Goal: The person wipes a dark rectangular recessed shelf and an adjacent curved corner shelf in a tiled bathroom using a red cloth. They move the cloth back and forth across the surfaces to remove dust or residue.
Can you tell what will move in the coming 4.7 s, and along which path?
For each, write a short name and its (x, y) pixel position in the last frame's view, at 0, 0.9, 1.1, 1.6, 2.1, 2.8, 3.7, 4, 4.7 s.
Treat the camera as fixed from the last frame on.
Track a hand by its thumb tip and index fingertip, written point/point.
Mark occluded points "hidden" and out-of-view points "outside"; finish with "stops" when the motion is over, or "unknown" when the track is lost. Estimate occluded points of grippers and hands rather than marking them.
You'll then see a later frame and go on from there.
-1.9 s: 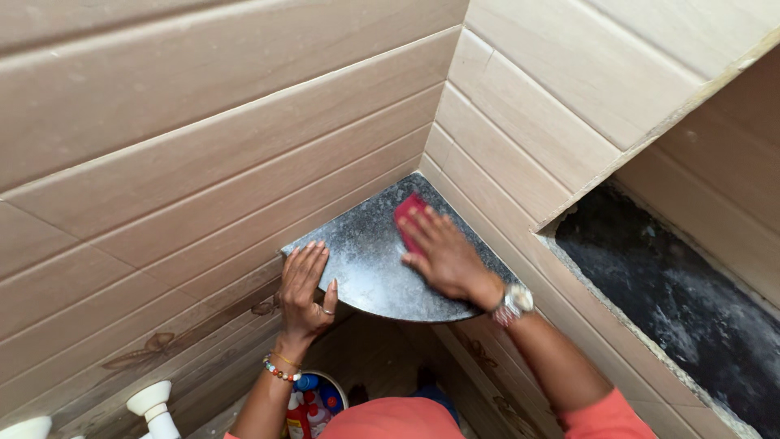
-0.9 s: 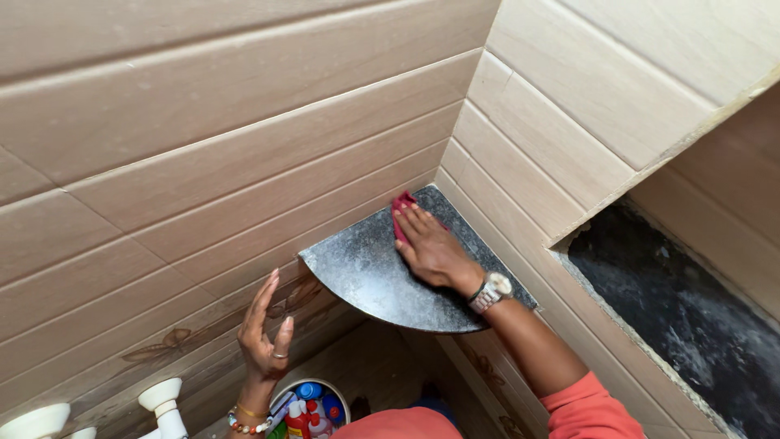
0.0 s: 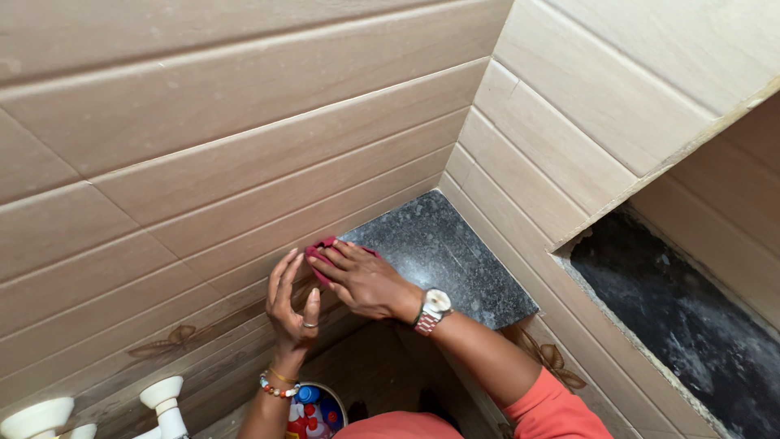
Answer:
red cloth: (328, 257) (403, 222) (411, 218) (441, 240) (423, 223) (348, 272) (411, 230) (435, 238) (474, 305)
left hand: (314, 287)/(298, 255) (381, 277)/(368, 238) (384, 279)/(369, 241) (383, 281)/(365, 244) (378, 281)/(364, 249) (344, 283)/(335, 249) (399, 284)/(385, 239) (399, 287)/(384, 241) (392, 278)/(379, 239)
right hand: (330, 288)/(314, 253) (394, 254)/(396, 217) (407, 239)/(412, 209) (432, 274)/(431, 241) (410, 255)/(409, 221) (339, 313)/(324, 280) (403, 239)/(409, 208) (424, 250)/(431, 216) (461, 343)/(461, 303)

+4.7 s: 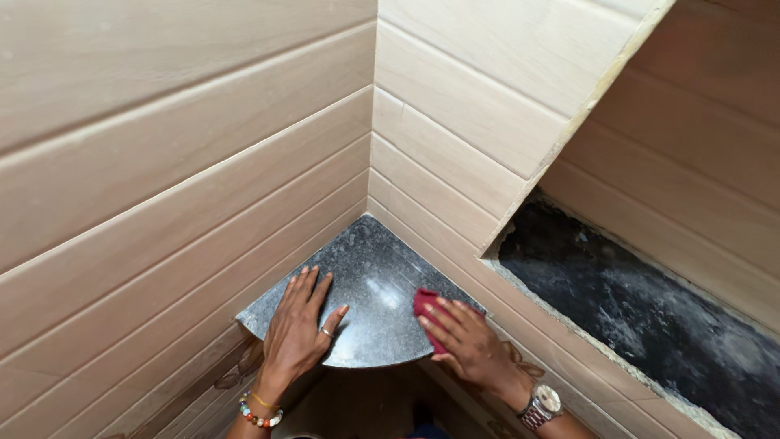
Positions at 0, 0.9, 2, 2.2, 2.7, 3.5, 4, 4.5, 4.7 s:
red cloth: (433, 316) (369, 332) (373, 251) (397, 274) (437, 304) (362, 292) (355, 323) (378, 335) (409, 331)
left hand: (345, 308)/(326, 271) (347, 311)/(326, 272) (350, 312)/(326, 275) (348, 313)/(324, 276) (348, 311)/(323, 274) (330, 302)/(328, 275) stops
right hand: (429, 356)/(420, 317) (373, 367)/(359, 338) (356, 263)/(370, 227) (385, 287)/(391, 248) (436, 331)/(426, 294) (353, 324)/(339, 285) (343, 374)/(331, 336) (384, 364)/(358, 349) (420, 349)/(397, 328)

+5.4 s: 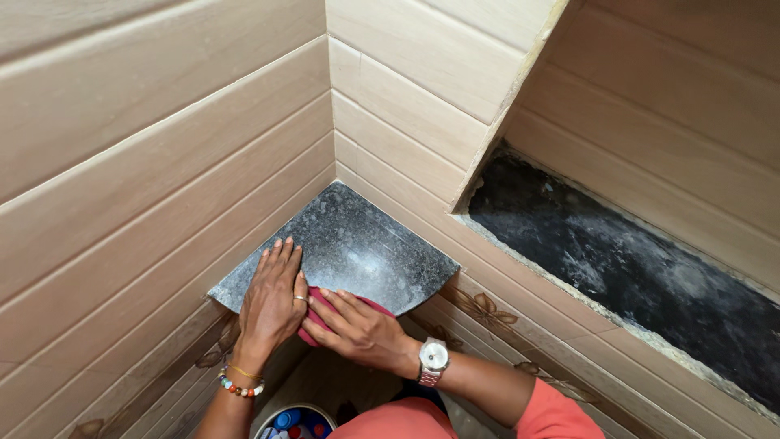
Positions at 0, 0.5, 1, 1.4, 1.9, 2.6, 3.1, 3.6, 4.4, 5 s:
red cloth: (331, 312) (405, 278) (331, 314) (392, 288) (327, 310) (407, 279) (328, 310) (409, 275) (351, 307) (401, 277)
right hand: (326, 333)/(304, 316) (413, 301)/(394, 279) (332, 331)/(308, 313) (399, 327)/(380, 287) (326, 334)/(309, 308) (410, 296)/(396, 273) (332, 329)/(310, 308) (410, 314)/(399, 270) (361, 319)/(339, 305) (406, 295)/(387, 272)

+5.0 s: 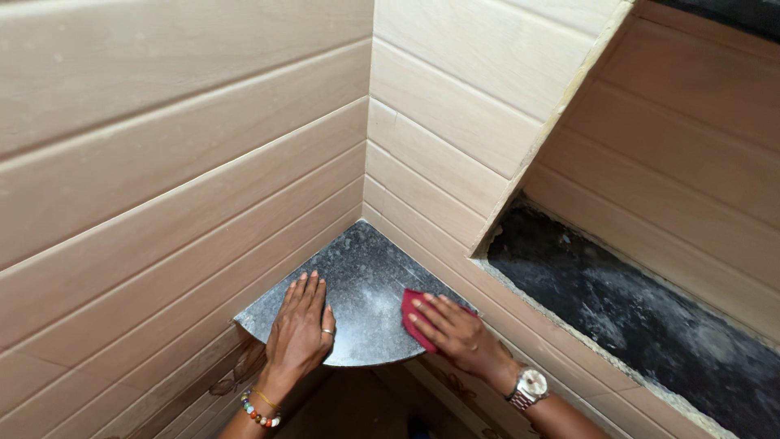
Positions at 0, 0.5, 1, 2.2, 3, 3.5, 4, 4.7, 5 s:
red cloth: (423, 317) (384, 341) (392, 331) (351, 277) (276, 319) (357, 316) (346, 286) (289, 331) (335, 344)
left hand: (328, 308)/(318, 278) (327, 310)/(318, 279) (326, 310)/(317, 281) (297, 376)/(281, 344) (256, 366)/(245, 338) (273, 362)/(257, 333) (279, 367)/(261, 335) (266, 346)/(254, 318) (282, 344)/(272, 314)
right hand: (427, 335)/(410, 312) (392, 390)/(373, 340) (399, 353)/(377, 326) (341, 286)/(340, 248) (294, 348)/(253, 325) (352, 341)/(343, 288) (331, 301)/(329, 258) (290, 364)/(265, 343) (354, 367)/(315, 352)

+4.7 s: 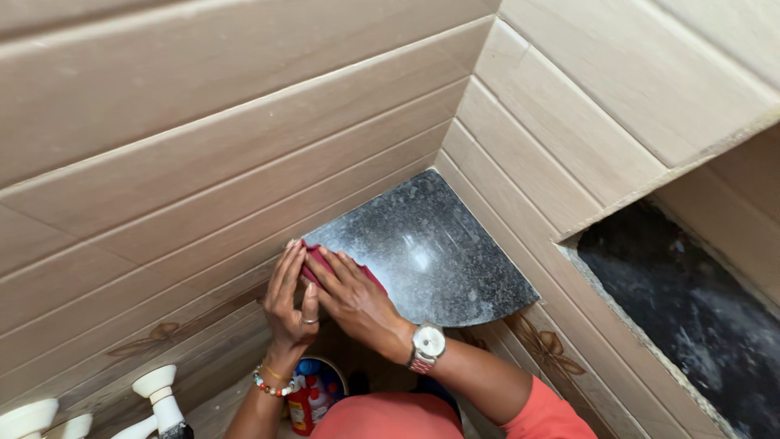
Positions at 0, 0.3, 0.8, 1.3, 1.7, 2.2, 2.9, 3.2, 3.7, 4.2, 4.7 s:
red cloth: (334, 268) (379, 294) (428, 299) (431, 218) (349, 266) (352, 281) (421, 224) (405, 298) (413, 294) (422, 225) (316, 256)
left hand: (310, 281)/(302, 249) (326, 281)/(320, 249) (353, 281)/(355, 244) (347, 294)/(351, 262) (307, 301)/(307, 273) (331, 280)/(330, 253) (378, 288)/(366, 251) (373, 289)/(365, 256) (375, 292)/(368, 259) (344, 318)/(347, 295) (314, 306)/(312, 276)
right hand: (329, 301)/(309, 276) (394, 322)/(359, 298) (412, 338)/(414, 277) (414, 226)/(428, 184) (337, 293)/(332, 237) (353, 313)/(330, 288) (403, 236)/(412, 190) (404, 317)/(391, 268) (412, 304)/(397, 265) (407, 232)/(409, 193) (325, 295)/(298, 259)

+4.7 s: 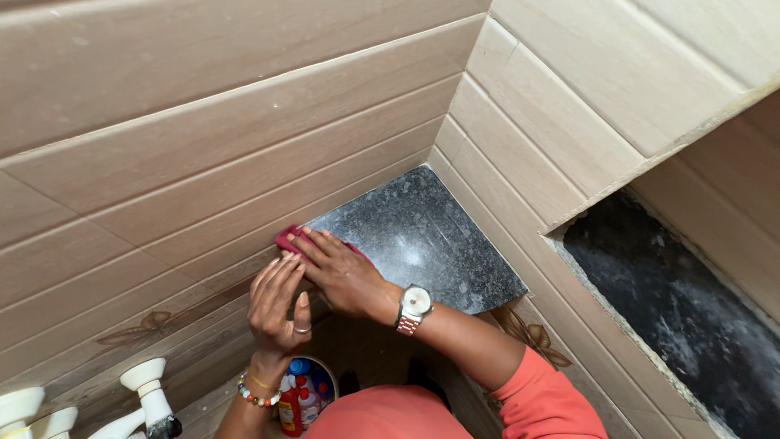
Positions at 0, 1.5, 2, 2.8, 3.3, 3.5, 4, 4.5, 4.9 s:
red cloth: (307, 246) (396, 292) (417, 300) (424, 227) (399, 220) (355, 239) (359, 277) (386, 284) (394, 235)
left hand: (303, 290)/(302, 263) (349, 271)/(352, 240) (348, 271)/(350, 240) (375, 287)/(361, 245) (351, 311)/(347, 282) (329, 302)/(326, 273) (337, 268)/(335, 246) (370, 257)/(365, 226) (380, 265)/(360, 217)
right hand: (316, 284)/(290, 249) (392, 315)/(377, 289) (406, 312)/(402, 292) (402, 239)/(418, 194) (371, 228)/(393, 184) (332, 262)/(343, 211) (341, 317)/(337, 273) (363, 305)/(363, 258) (377, 250)/(379, 203)

